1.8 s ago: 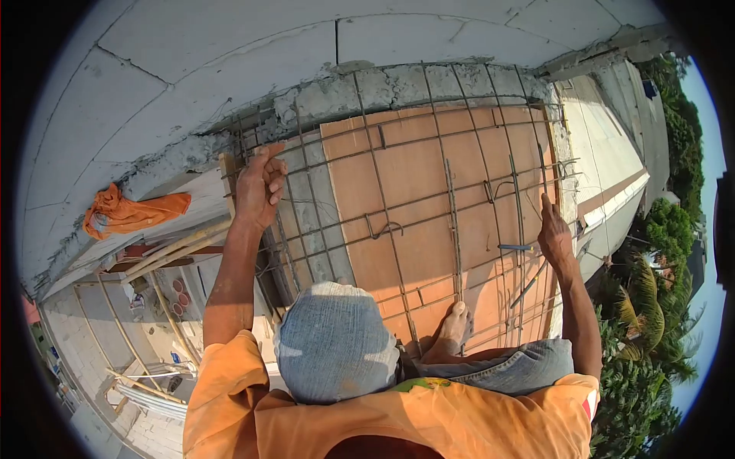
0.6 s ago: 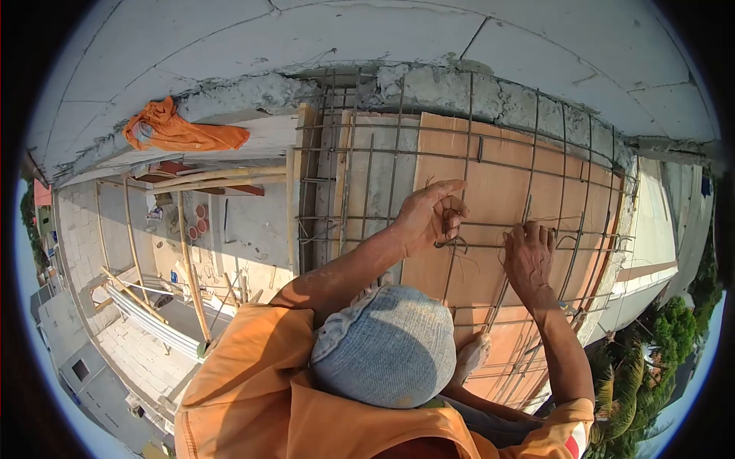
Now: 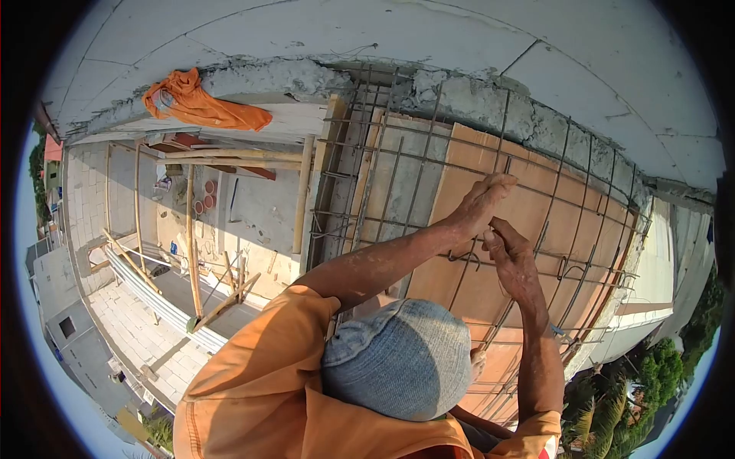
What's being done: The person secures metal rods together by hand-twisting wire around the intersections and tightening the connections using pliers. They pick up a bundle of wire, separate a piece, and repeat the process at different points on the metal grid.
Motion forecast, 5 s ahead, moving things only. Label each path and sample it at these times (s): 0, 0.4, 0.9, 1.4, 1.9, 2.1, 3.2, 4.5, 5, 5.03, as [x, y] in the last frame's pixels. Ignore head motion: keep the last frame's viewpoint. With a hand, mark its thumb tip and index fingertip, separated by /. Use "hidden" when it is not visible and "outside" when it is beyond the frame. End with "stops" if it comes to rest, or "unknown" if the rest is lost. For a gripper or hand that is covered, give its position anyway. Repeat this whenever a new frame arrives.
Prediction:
thin piece of tie wire: [491, 225] [516, 204] [504, 190] [532, 204] [543, 197] [545, 193] [507, 166] [507, 138] [512, 142] [513, 143]
left hand: [504, 184]/[511, 179] [465, 169]/[462, 155] [374, 123]/[376, 112] [371, 123]/[375, 117] [372, 124]/[377, 117] [373, 125]/[376, 116] [496, 141]/[492, 136] [498, 155]/[500, 147] stops
right hand: [490, 228]/[485, 221] [511, 222]/[511, 223] [505, 194]/[508, 186] [514, 187]/[516, 179] [520, 171]/[518, 171] [523, 168]/[521, 169] [508, 186]/[512, 171] [518, 147]/[516, 140] [519, 142]/[520, 138] [521, 147]/[521, 142]

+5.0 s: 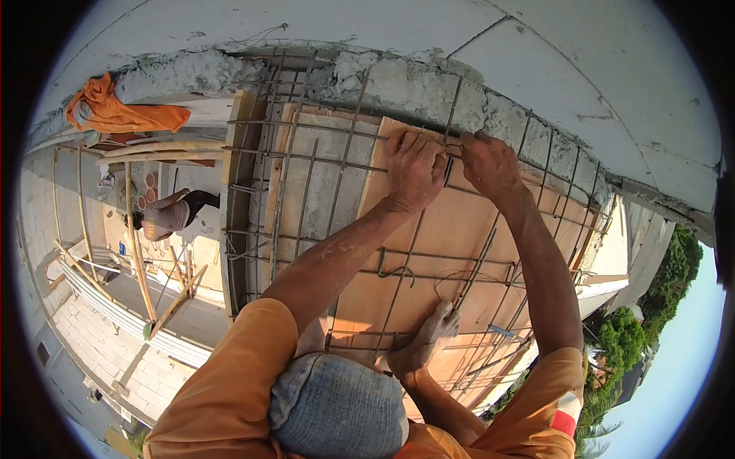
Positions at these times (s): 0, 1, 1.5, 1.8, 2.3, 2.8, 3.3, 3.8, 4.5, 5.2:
blue-handled pliers: [505, 334] [507, 346] [520, 318] [520, 310] [616, 248] [499, 157] [494, 161] [500, 189] [498, 208] [499, 206]
thin piece of tie wire: [457, 142] [481, 168] [482, 172] [478, 171] [475, 175] [473, 171] [463, 172] hidden hidden hidden
left hand: [438, 153]/[439, 149] [445, 155]/[444, 147] [445, 154]/[440, 144] [445, 153]/[443, 146] [436, 152]/[440, 143] [435, 153]/[435, 145] [433, 153]/[436, 143] [447, 188]/[446, 180] [465, 142]/[476, 154] [476, 151]/[482, 166]
right hand: [467, 147]/[468, 141] [429, 337]/[449, 310] [438, 332]/[456, 313] [519, 322]/[520, 321] [534, 295]/[535, 282] [527, 184]/[522, 166] [522, 181]/[518, 166] [503, 213]/[503, 207] [492, 267]/[512, 240] [493, 244]/[506, 243]

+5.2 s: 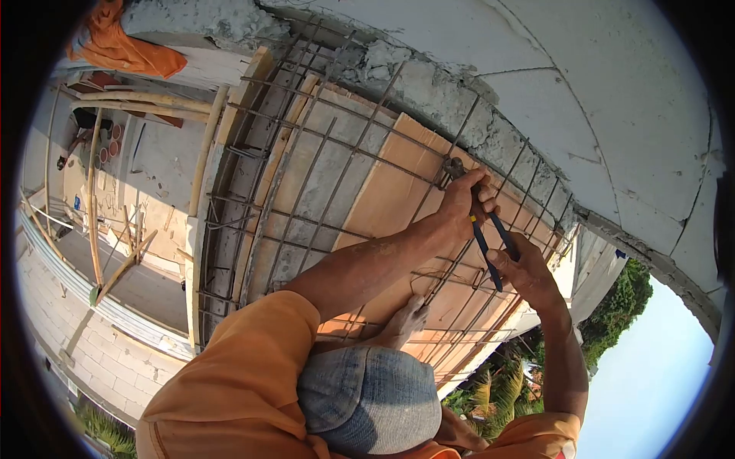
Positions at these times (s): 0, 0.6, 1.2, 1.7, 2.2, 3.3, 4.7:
blue-handled pliers: [481, 216] [475, 210] [483, 200] [480, 212] [485, 209] [489, 257] [505, 277]
left hand: [482, 165]/[485, 179] [470, 152]/[486, 171] [475, 150]/[489, 172] [476, 158]/[487, 168] [469, 147]/[487, 165] [493, 188]/[514, 206] [520, 199]/[513, 200]
right hand: [490, 249]/[496, 250] [493, 243]/[477, 255] [498, 240]/[510, 238] [491, 246]/[514, 239] [509, 241]/[495, 245] [499, 314]/[480, 299] [494, 300]/[503, 297]

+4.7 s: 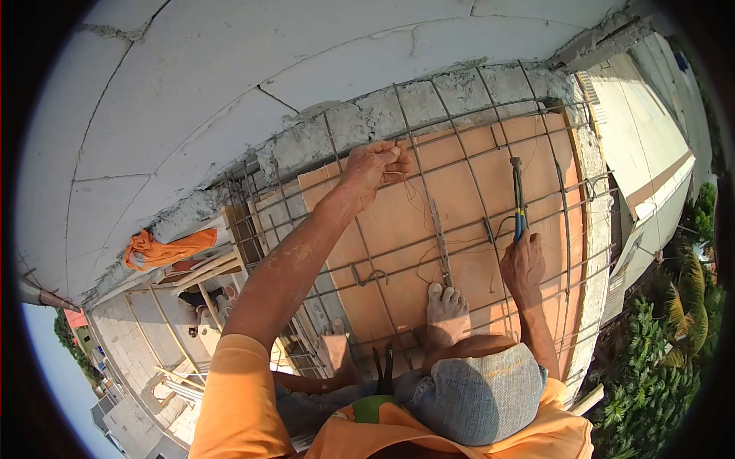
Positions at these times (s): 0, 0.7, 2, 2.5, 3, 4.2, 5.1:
blue-handled pliers: [519, 207] [496, 201] stops
thin piece of tie wire: [409, 174] [446, 159] [417, 150] [425, 150] [416, 144] [433, 140] [438, 148]
left hand: [398, 146]/[402, 151] [405, 154]/[407, 149] [404, 142]/[403, 139] [407, 142]/[408, 137] stops
right hand: [512, 242]/[521, 232] [465, 176]/[466, 173] [427, 157]/[426, 153] [434, 150]/[436, 151] [419, 141]/[425, 146] [455, 139]/[456, 127] [504, 224]/[511, 224]

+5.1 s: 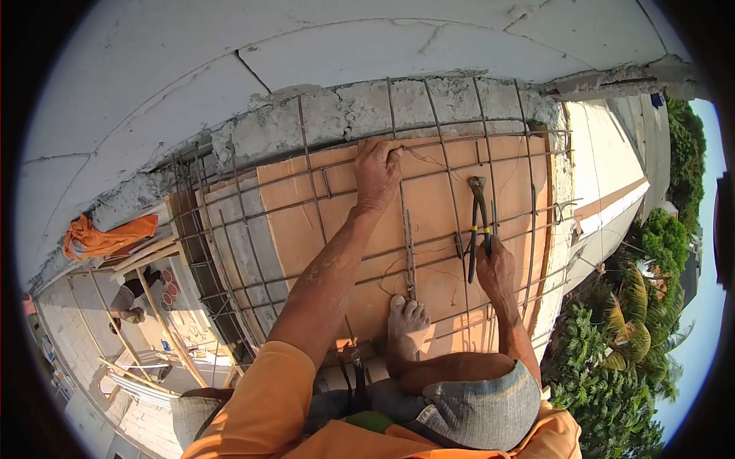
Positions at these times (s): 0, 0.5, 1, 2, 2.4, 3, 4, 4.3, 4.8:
blue-handled pliers: [480, 224] [468, 227] [501, 180] [445, 166] [443, 168] [437, 192] [422, 192] stops
thin piece of tie wire: [425, 157] [422, 158] [420, 158] [410, 157] [409, 157] hidden hidden hidden hidden
left hand: [394, 149]/[396, 141] [394, 148]/[395, 142] [392, 150]/[394, 143] [386, 152]/[394, 143] [386, 154]/[395, 143] [407, 155]/[424, 171] [416, 138]/[439, 147] [424, 138]/[439, 145] [426, 138]/[438, 147]
right hand: [479, 243]/[485, 243] [474, 243]/[477, 241] [511, 221]/[503, 211] [479, 184]/[478, 158] [475, 183]/[476, 170] [450, 188]/[457, 204] [464, 209]/[454, 225] [466, 224]/[477, 183] [467, 212]/[472, 207]

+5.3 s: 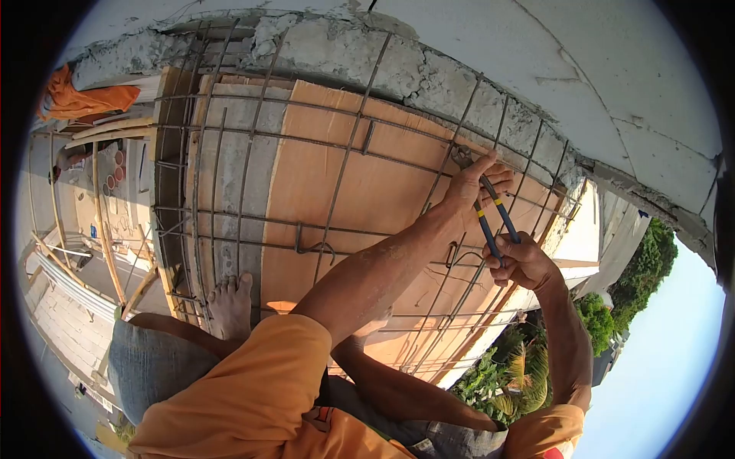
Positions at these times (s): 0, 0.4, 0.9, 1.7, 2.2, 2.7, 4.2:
blue-handled pliers: [487, 202] [490, 199] [491, 204] [490, 205] [481, 207] [494, 200] [477, 213]
left hand: [489, 148]/[494, 168] [490, 147]/[496, 166] [496, 154]/[499, 172] [494, 156]/[495, 175] [490, 173]/[494, 180] [493, 158]/[502, 175] [450, 162]/[477, 177]
right hand: [500, 233]/[493, 250] [497, 239]/[523, 219] [508, 235]/[500, 240] [491, 242]/[504, 229] [487, 241]/[477, 248] [512, 232]/[521, 224] [495, 251]/[466, 243]

